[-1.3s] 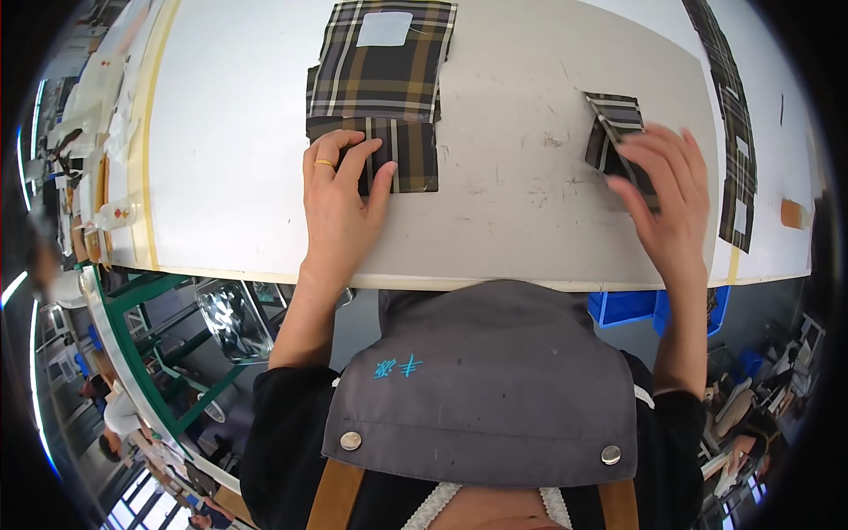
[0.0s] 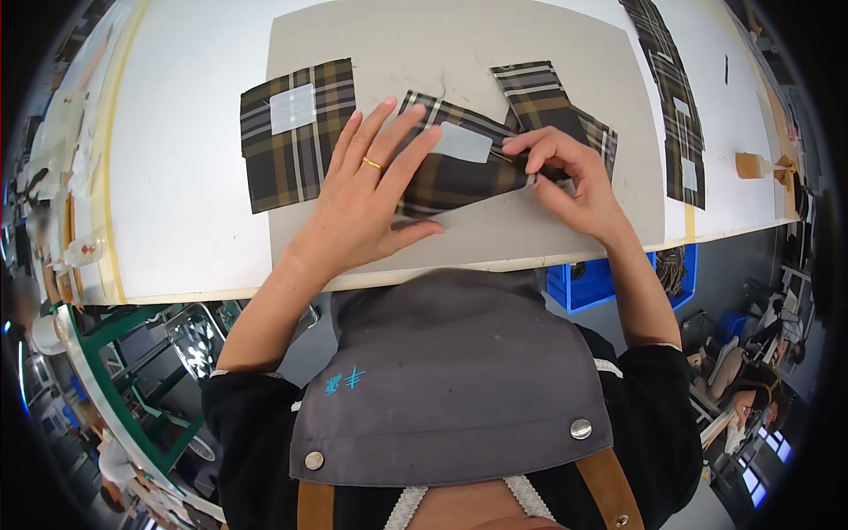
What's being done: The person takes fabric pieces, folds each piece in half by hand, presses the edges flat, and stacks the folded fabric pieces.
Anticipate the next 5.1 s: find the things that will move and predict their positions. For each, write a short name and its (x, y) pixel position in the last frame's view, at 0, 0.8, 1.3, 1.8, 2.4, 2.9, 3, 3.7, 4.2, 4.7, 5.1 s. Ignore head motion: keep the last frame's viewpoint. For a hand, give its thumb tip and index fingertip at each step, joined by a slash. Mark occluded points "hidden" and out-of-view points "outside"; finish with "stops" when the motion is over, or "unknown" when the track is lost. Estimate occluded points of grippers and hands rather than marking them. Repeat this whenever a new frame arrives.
plaid fabric piece with white patch: (457, 159) (425, 215) (438, 205) (448, 229) (443, 219) (443, 212) (443, 213) stops
left hand: (423, 208)/(440, 134) (385, 269)/(382, 187) (415, 251)/(443, 208) (396, 260)/(408, 240) (392, 236)/(380, 214) (389, 220)/(392, 201) (389, 218)/(392, 198) (388, 219)/(391, 201) (388, 218)/(393, 199) (394, 230)/(394, 205) (381, 264)/(386, 206)
right hand: (540, 179)/(534, 172) (497, 230)/(485, 217) (479, 254)/(470, 245) (516, 249)/(515, 231) (508, 218)/(510, 205) (507, 212)/(501, 192) (507, 211)/(501, 191) (508, 211)/(496, 194) (507, 211)/(495, 192) (501, 223)/(493, 194) (517, 247)/(500, 199)

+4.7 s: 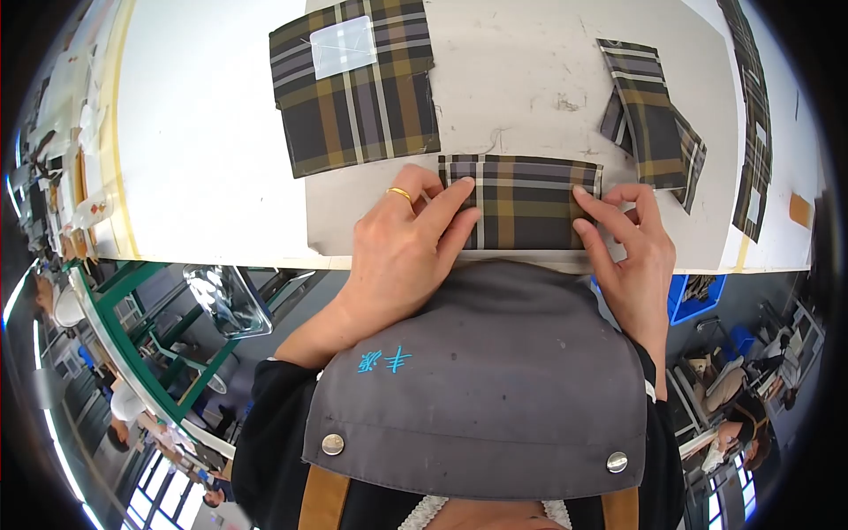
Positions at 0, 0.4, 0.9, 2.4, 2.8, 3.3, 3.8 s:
plaid fabric piece with white patch: (521, 203) (515, 203) (516, 195) (670, 152) stops
plaid fabric piece with white patch: (355, 85) (355, 85) (355, 85) (483, 182) (487, 176) (478, 175) (477, 175)
left hand: (464, 213)/(469, 184) (441, 248)/(458, 185) (510, 253)/(524, 174) (447, 257)/(452, 228) (431, 199)/(423, 179) (414, 189)/(413, 161) (411, 191)/(415, 161)
right hand: (584, 226)/(583, 192) (591, 252)/(590, 200) (496, 284)/(520, 176) (563, 244)/(569, 234) (567, 200)/(581, 148) (558, 180)/(553, 162) (558, 180)/(547, 157)

